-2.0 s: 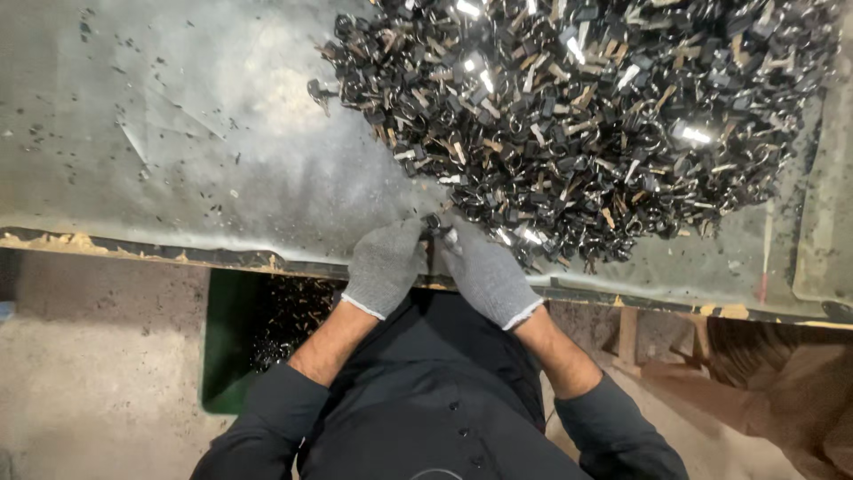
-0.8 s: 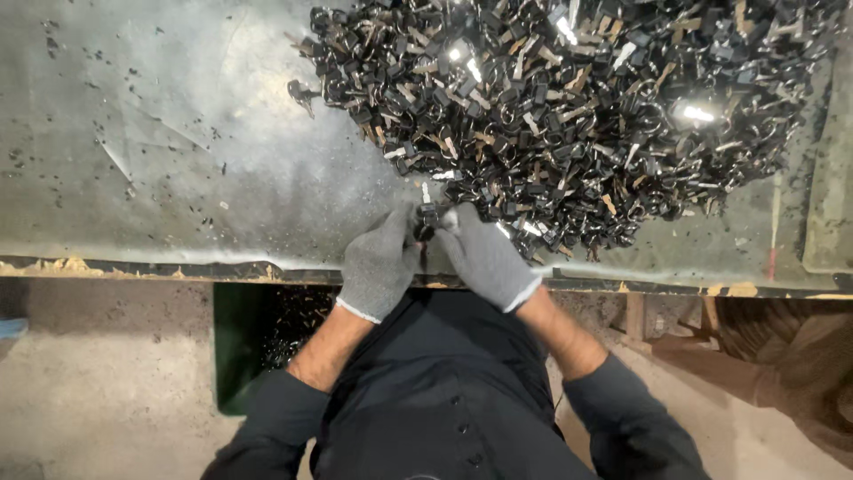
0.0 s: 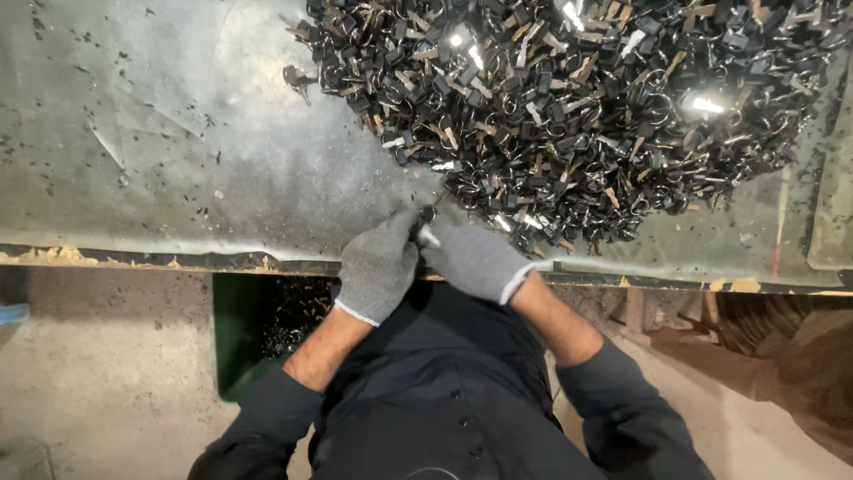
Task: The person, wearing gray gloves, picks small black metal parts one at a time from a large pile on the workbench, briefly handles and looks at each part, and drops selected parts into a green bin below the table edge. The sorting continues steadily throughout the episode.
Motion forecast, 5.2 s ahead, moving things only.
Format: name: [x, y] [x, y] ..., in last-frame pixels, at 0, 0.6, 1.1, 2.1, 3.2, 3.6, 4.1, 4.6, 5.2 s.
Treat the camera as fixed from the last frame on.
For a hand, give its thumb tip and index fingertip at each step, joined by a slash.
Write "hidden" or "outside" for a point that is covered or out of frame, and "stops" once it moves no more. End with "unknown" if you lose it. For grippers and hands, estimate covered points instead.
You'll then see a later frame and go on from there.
small metal trimming tool: [428, 237] [451, 223] [433, 223] [429, 236] [437, 253] [446, 225] [430, 227] [425, 223] [433, 220]
black-headed keys on a ring: [425, 216] [409, 205] [417, 215] [423, 223] hidden hidden hidden hidden hidden
black-headed keys on a ring: hidden hidden hidden hidden [435, 191] [423, 217] stops
left hand: [406, 242]/[413, 211] [406, 224]/[399, 197] [403, 233]/[408, 205] [408, 234]/[398, 241] [439, 202]/[433, 178] [415, 227]/[410, 202] [409, 233]/[408, 222] [407, 229]/[410, 221] [406, 231]/[406, 208]
right hand: [426, 251]/[437, 226] [443, 242]/[449, 211] [435, 236]/[442, 215] [447, 249]/[452, 234] [445, 273]/[450, 245] [438, 242]/[457, 224] [440, 242]/[451, 227] [445, 248]/[444, 233] [438, 239]/[450, 223]

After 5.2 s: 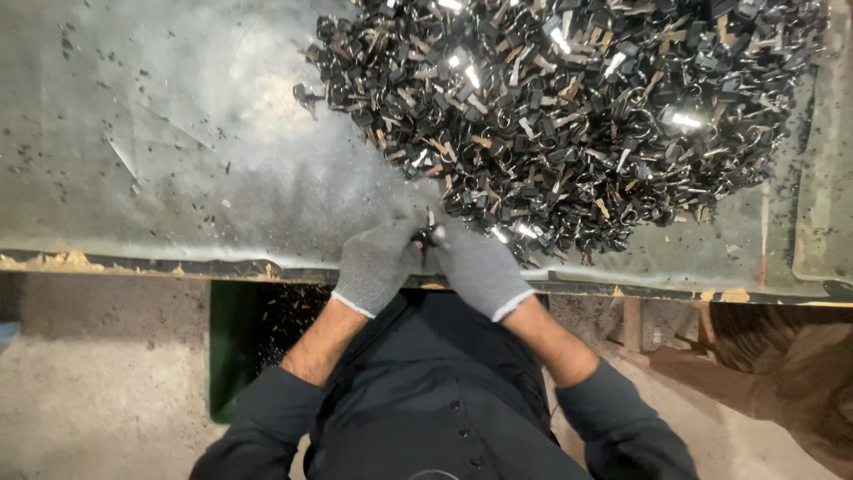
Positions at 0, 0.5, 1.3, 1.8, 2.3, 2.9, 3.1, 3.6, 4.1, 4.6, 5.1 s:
small metal trimming tool: [439, 233] [441, 245] [422, 270] [434, 231] [436, 232] [434, 233] [431, 229] [437, 233] [440, 231] [442, 222] [428, 244]
black-headed keys on a ring: [425, 235] [413, 221] hidden hidden hidden hidden hidden hidden hidden hidden hidden
left hand: [412, 244]/[413, 222] [413, 247]/[403, 217] [419, 223]/[433, 194] [411, 238]/[416, 212] [418, 236]/[422, 218] [412, 232]/[417, 219] [413, 235]/[417, 222] [413, 242]/[417, 230] [413, 242]/[411, 224] [412, 243]/[413, 228] [414, 252]/[406, 254]
right hand: [443, 252]/[454, 237] [440, 255]/[451, 238] [426, 282]/[436, 255] [430, 245]/[445, 236] [455, 242]/[456, 230] [437, 243]/[454, 239] [437, 242]/[451, 232] [436, 248]/[444, 213] [441, 243]/[455, 234] [431, 243]/[448, 228] [441, 253]/[449, 247]

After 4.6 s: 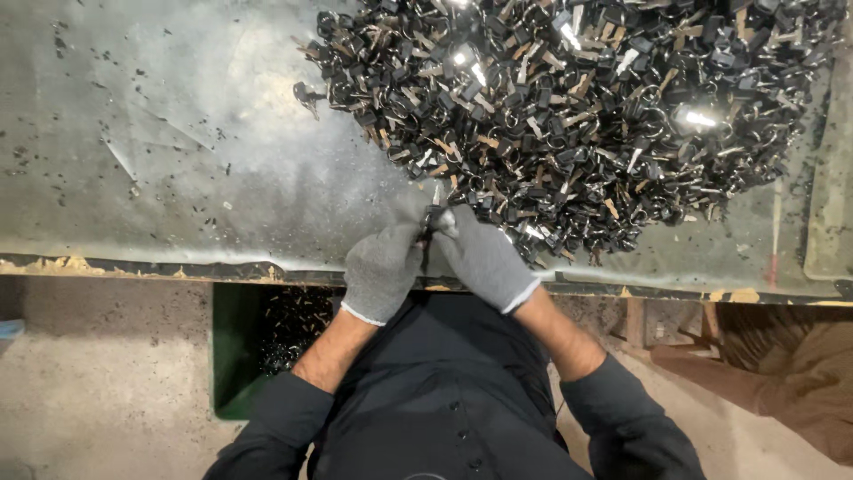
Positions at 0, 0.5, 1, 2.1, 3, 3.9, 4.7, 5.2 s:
small metal trimming tool: [446, 221] [432, 244] [445, 245] [441, 271] [453, 231] [438, 229] [432, 264] [442, 248]
black-headed keys on a ring: [432, 217] [435, 226] [395, 249] hidden hidden hidden hidden hidden
left hand: [416, 243]/[417, 228] [417, 252]/[410, 255] [377, 265]/[368, 256] [433, 229]/[432, 220] [416, 242]/[415, 220] [420, 237]/[422, 224] [414, 236]/[439, 204] [420, 235]/[408, 217]
right hand: [435, 243]/[452, 227] [446, 253]/[453, 247] [445, 259]/[460, 235] [444, 285]/[455, 263] [450, 255]/[456, 241] [448, 248]/[451, 221] [429, 280]/[434, 254] [433, 257]/[445, 225]

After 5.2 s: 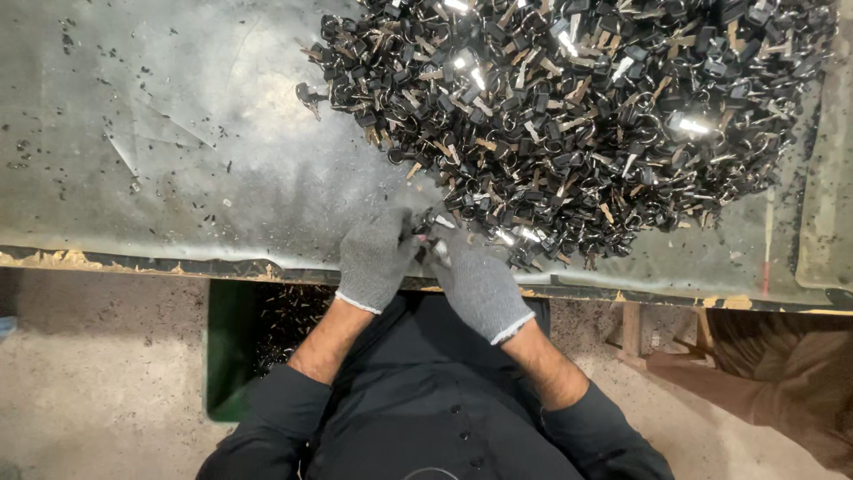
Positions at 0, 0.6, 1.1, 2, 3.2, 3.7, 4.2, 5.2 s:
small metal trimming tool: [440, 251] [434, 234] [445, 240] [439, 238] [439, 230] [430, 244] stops
left hand: [418, 238]/[407, 220] [417, 236]/[414, 233] [420, 245]/[421, 227] [425, 245]/[426, 228] [416, 245]/[411, 237] stops
right hand: [430, 259]/[443, 228] [449, 255]/[452, 239] [441, 255]/[449, 240] [451, 258]/[457, 247] [439, 245]/[444, 238] [445, 257]/[448, 249] [435, 250]/[453, 217] [441, 248]/[451, 242]

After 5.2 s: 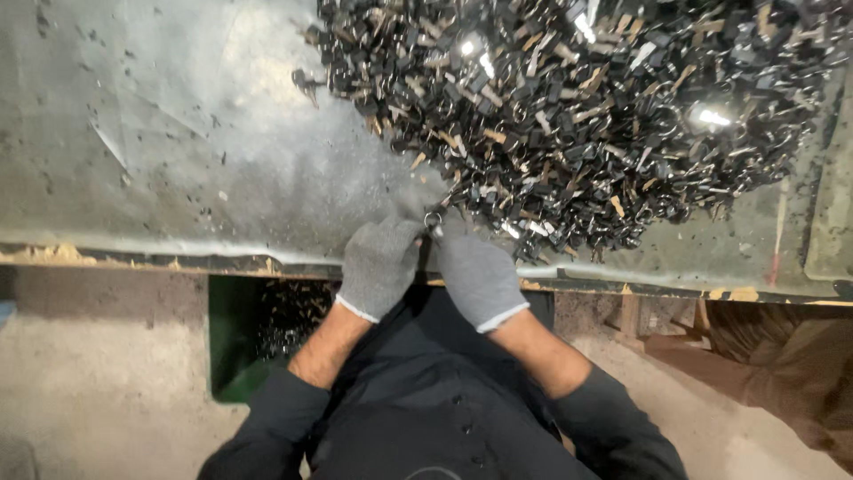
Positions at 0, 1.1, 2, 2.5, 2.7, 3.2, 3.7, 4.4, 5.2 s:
small metal trimming tool: [436, 232] hidden hidden [449, 243] [463, 218] [446, 235] [439, 232] [434, 241] [436, 242]
black-headed keys on a ring: hidden [452, 231] [437, 221] [435, 220] [435, 216] [438, 221] [433, 226] stops
left hand: [414, 243]/[419, 228] [447, 232]/[454, 218] [422, 235]/[422, 226] [424, 239]/[433, 213] [417, 235]/[417, 226] [422, 242]/[425, 230] [418, 242]/[416, 229] [412, 235]/[426, 218] [420, 249]/[412, 252]
right hand: [446, 240]/[456, 234] [448, 264]/[455, 256] [461, 244]/[457, 209] [450, 259]/[453, 228] [462, 249]/[465, 236] [445, 248]/[458, 218] [443, 246]/[451, 233] [454, 246]/[456, 227] [453, 254]/[459, 249]

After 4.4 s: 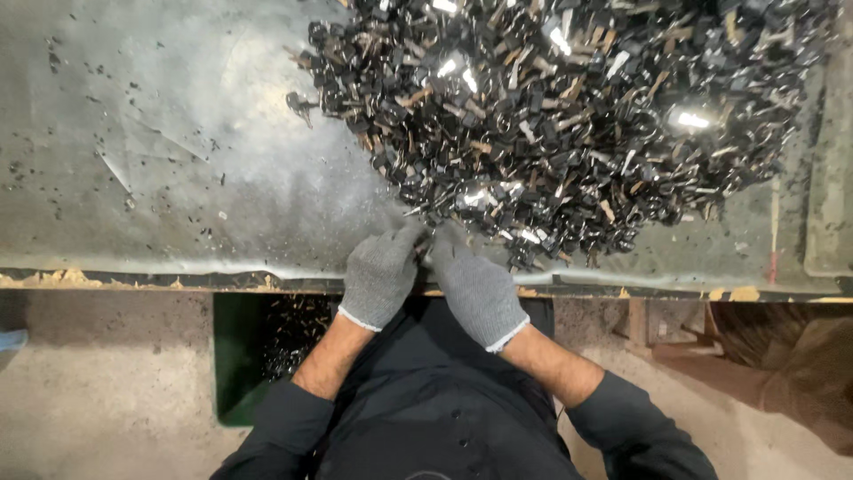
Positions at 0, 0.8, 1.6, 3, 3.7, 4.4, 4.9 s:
small metal trimming tool: [429, 251] [432, 252] [439, 274] [441, 253] [434, 237] [440, 255] [441, 248]
left hand: [408, 246]/[421, 229] [416, 260]/[408, 263] [445, 267]/[458, 242] [414, 255]/[418, 245] [415, 252]/[421, 226] [415, 258]/[409, 257] [423, 262]/[415, 261]
right hand: [449, 255]/[451, 236] [449, 263]/[455, 258] [450, 287]/[457, 265] [450, 267]/[456, 252] [441, 256]/[453, 243] [444, 268]/[459, 255] [441, 261]/[459, 243]

